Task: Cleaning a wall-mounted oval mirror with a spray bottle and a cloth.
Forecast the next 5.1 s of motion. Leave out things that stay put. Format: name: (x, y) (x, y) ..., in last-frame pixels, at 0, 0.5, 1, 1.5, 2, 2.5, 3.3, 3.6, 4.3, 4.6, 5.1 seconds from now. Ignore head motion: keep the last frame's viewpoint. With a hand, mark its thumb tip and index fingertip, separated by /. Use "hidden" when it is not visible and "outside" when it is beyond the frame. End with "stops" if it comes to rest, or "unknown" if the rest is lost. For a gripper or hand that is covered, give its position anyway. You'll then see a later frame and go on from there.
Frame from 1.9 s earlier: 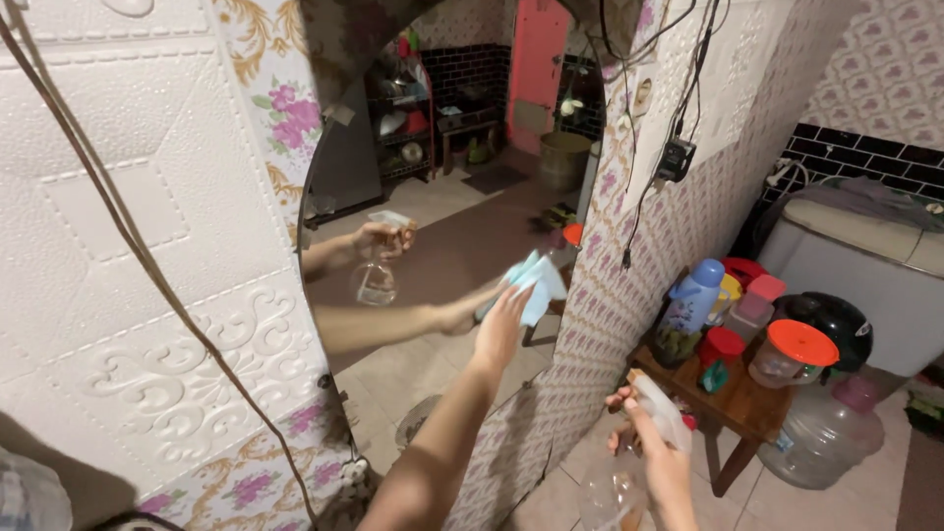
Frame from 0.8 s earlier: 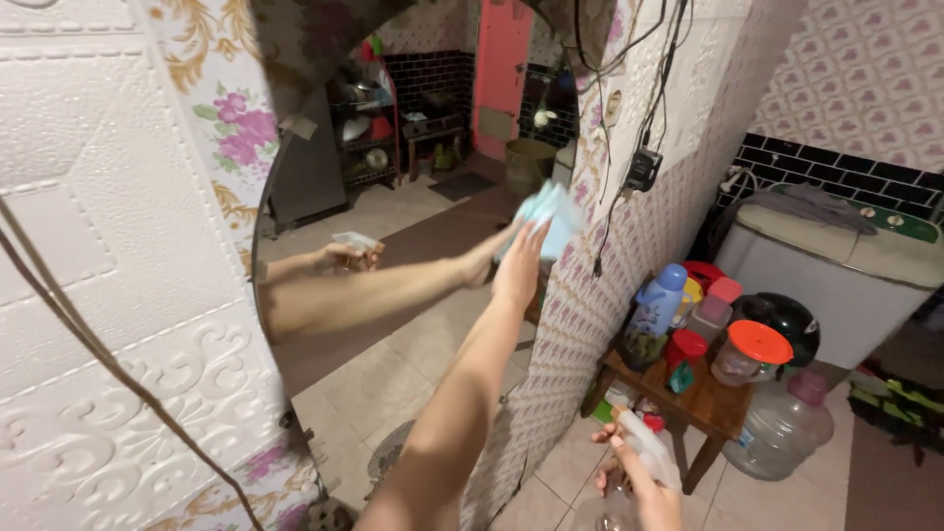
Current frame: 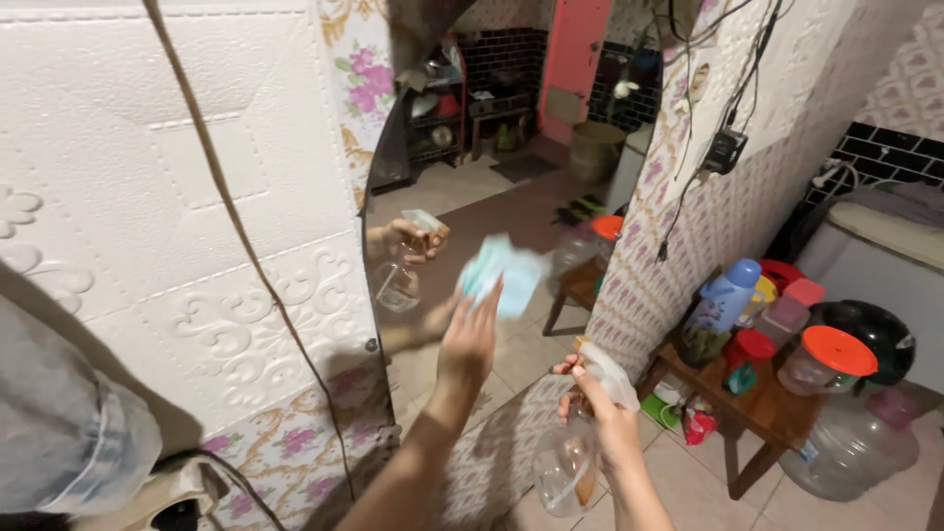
light blue cloth: (504, 276) (456, 242) (445, 365) (437, 448) (488, 385) (531, 342) (534, 383) (550, 289) (483, 273) (464, 338) (438, 341)
clear spray bottle: (581, 437) (573, 441) (561, 449) (552, 483) (577, 507) (567, 483) (609, 497) (581, 483) (665, 299) (650, 270) (599, 307)
left hand: (486, 325)/(491, 283) (445, 290)/(439, 255) (433, 410)/(430, 372) (405, 475)/(423, 446) (472, 429)/(478, 393) (516, 385)/(525, 348) (525, 421)/(530, 386) (541, 334)/(541, 292) (481, 333)/(473, 281) (442, 384)/(456, 343) (426, 396)/(429, 352)
right hand: (581, 369)/(571, 360) (578, 373)/(569, 363) (563, 382)/(555, 374) (557, 417)/(551, 406) (584, 440)/(578, 428) (571, 417)/(569, 399) (610, 428)/(605, 418) (584, 414)/(579, 403) (679, 220)/(672, 208) (652, 186)/(638, 184) (578, 238)/(565, 213)

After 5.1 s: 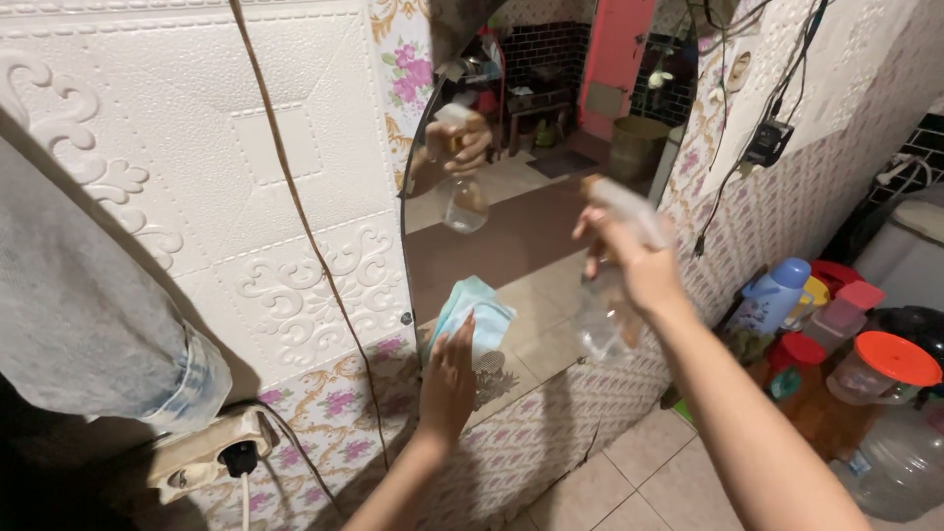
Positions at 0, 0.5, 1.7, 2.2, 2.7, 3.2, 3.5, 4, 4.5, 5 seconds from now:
light blue cloth: (474, 314) (474, 272) (597, 190) (631, 224) (628, 223) (609, 154) (531, 307) (487, 283) (474, 256) (477, 272)
clear spray bottle: (617, 277) (671, 268) (723, 334) (755, 360) (746, 371) (702, 358) (683, 368) (609, 385) (587, 401) (602, 424)
left hand: (461, 364)/(465, 323) (481, 320)/(463, 276) (583, 259)/(588, 198) (605, 292)/(620, 237) (610, 261)/(624, 228) (594, 221)/(603, 162) (530, 355)/(532, 307) (500, 337)/(478, 290) (498, 305)/(461, 260) (503, 325)/(468, 276)
right hand: (598, 214)/(588, 194) (681, 190)/(677, 178) (726, 263)/(719, 237) (763, 290)/(759, 263) (753, 302)/(750, 275) (707, 290)/(699, 269) (690, 303)/(681, 288) (615, 325)/(606, 314) (593, 338)/(587, 326) (610, 361)/(600, 352)

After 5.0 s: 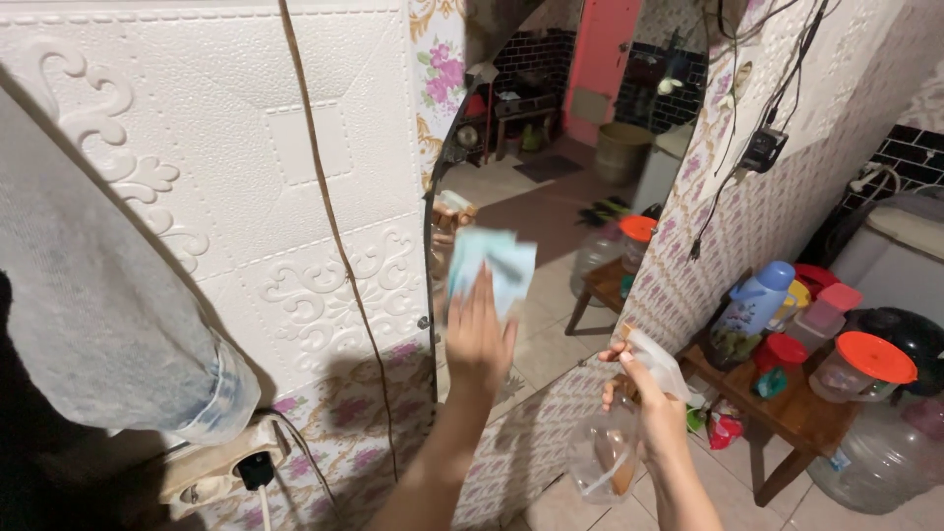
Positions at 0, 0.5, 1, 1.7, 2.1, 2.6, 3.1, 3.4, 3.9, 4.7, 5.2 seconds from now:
light blue cloth: (491, 268) (518, 270) (545, 263) (492, 381) (496, 350) (493, 336) (483, 283) (479, 258) (459, 317) (469, 321) (492, 218)
clear spray bottle: (619, 419) (630, 432) (641, 436) (645, 446) (639, 446) (633, 445) (613, 440) (612, 438) (586, 438) (591, 442) (593, 446)
left hand: (516, 321)/(483, 273) (540, 319)/(517, 271) (546, 317)/(541, 275) (476, 428)/(485, 385) (483, 388)/(488, 354) (494, 389)/(489, 338) (498, 336)/(473, 291) (501, 306)/(470, 264) (476, 361)/(454, 320) (482, 367)/(467, 324) (509, 274)/(486, 222)
right hand: (628, 356)/(615, 348) (642, 365)/(632, 358) (653, 374)/(642, 367) (656, 379)/(645, 373) (650, 378)/(640, 372) (643, 379)/(632, 374) (621, 379)/(610, 373) (618, 372)/(607, 365) (584, 374)/(574, 366) (588, 381)/(577, 373) (589, 385)/(577, 378)

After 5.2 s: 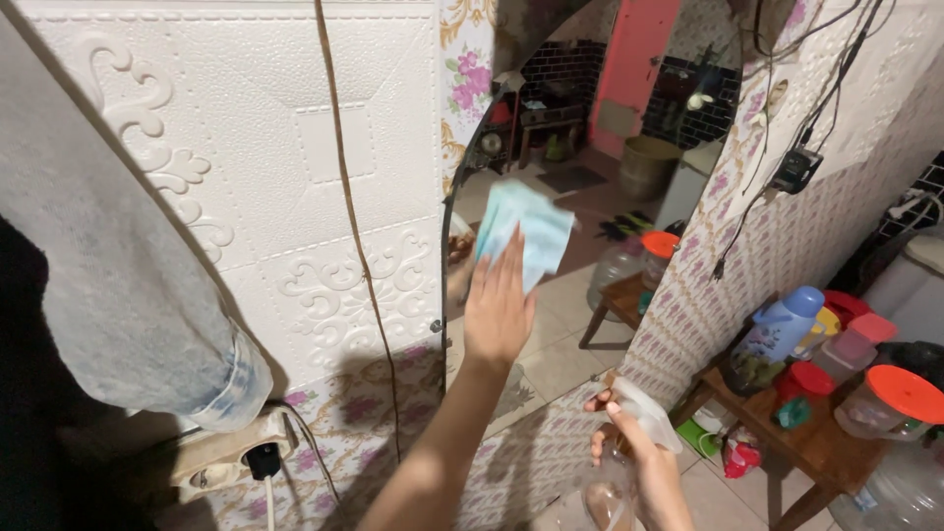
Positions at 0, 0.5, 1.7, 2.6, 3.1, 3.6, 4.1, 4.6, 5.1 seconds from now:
light blue cloth: (524, 232) (531, 231) (556, 295) (562, 271) (548, 294) (530, 221) (504, 263) (489, 310) (511, 233)
clear spray bottle: (615, 469) (612, 465) (627, 469) (627, 466) (625, 467) (605, 462) (590, 460) stops
left hand: (537, 287)/(518, 234) (544, 289)/(524, 232) (549, 344)/(554, 300) (552, 327)/(557, 280) (539, 348)/(545, 301) (535, 275)/(525, 224) (518, 312)/(496, 264) (503, 352)/(484, 306) (521, 290)/(505, 234)
right hand: (614, 406)/(602, 398) (615, 400)/(602, 385) (636, 405)/(623, 395) (637, 404)/(623, 394) (633, 405)/(620, 395) (612, 400)/(601, 390) (593, 397)/(581, 389) stops

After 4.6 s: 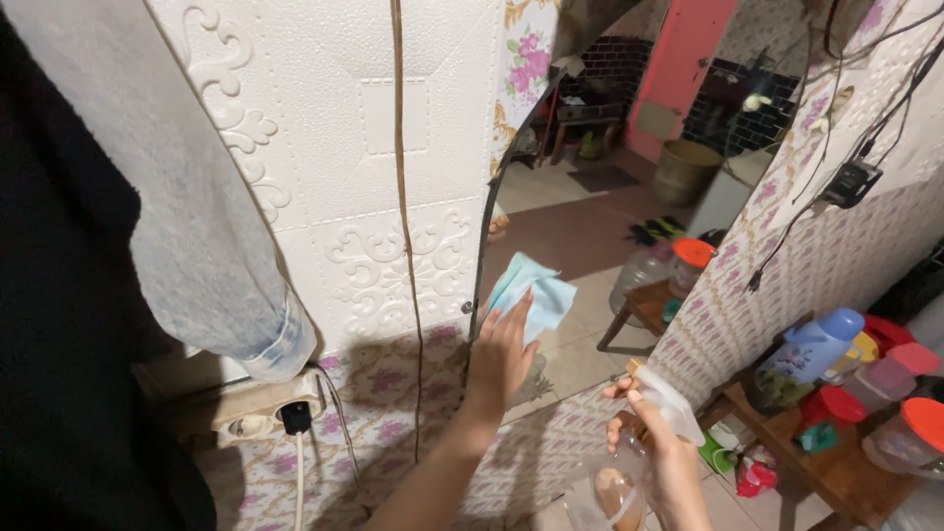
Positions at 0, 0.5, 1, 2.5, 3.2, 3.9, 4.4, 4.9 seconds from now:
light blue cloth: (531, 296) (564, 221) (552, 190) (644, 93) (695, 111) (650, 119) (550, 238) (530, 306)
clear spray bottle: (624, 457) (626, 458) (617, 456) (637, 463) (683, 469) (684, 466) (645, 465) (622, 468)
left hand: (540, 340)/(527, 292) (567, 279)/(558, 221) (571, 257)/(545, 190) (641, 183)/(632, 98) (678, 199)/(688, 114) (629, 201)/(640, 128) (562, 295)/(546, 238) (538, 359)/(517, 312)
right hand: (635, 395)/(623, 385) (637, 397)/(625, 387) (628, 393)/(616, 383) (648, 397)/(633, 386) (698, 408)/(683, 396) (706, 404)/(689, 392) (662, 398)/(649, 387) (639, 404)/(625, 395)

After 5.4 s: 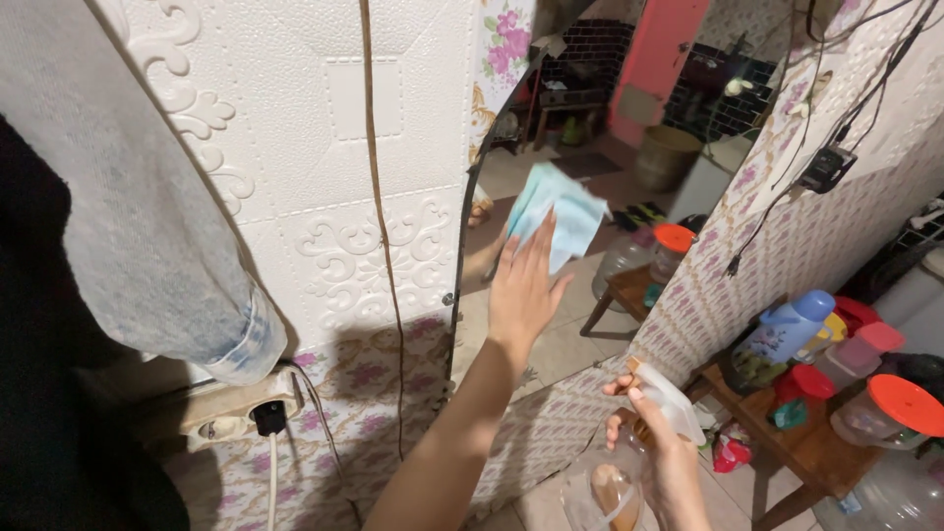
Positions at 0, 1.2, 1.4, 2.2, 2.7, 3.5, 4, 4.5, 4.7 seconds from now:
light blue cloth: (556, 214) (527, 255) (544, 209) (594, 192) (622, 174) (590, 124) (602, 172) (593, 266) (580, 253)
clear spray bottle: (619, 456) (607, 452) (610, 452) (657, 460) (673, 463) (651, 456) (673, 458) stops
left hand: (569, 272)/(549, 218) (546, 311)/(516, 261) (558, 271)/(534, 216) (602, 253)/(590, 194) (617, 240)/(620, 177) (604, 193)/(582, 126) (609, 233)/(597, 172) (579, 327)/(587, 274) (578, 309)/(578, 258)
right hand: (637, 393)/(622, 383) (617, 387)/(604, 379) (621, 390)/(607, 381) (672, 400)/(659, 389) (697, 404)/(680, 391) (665, 396)/(650, 386) (694, 399)/(677, 388) stops

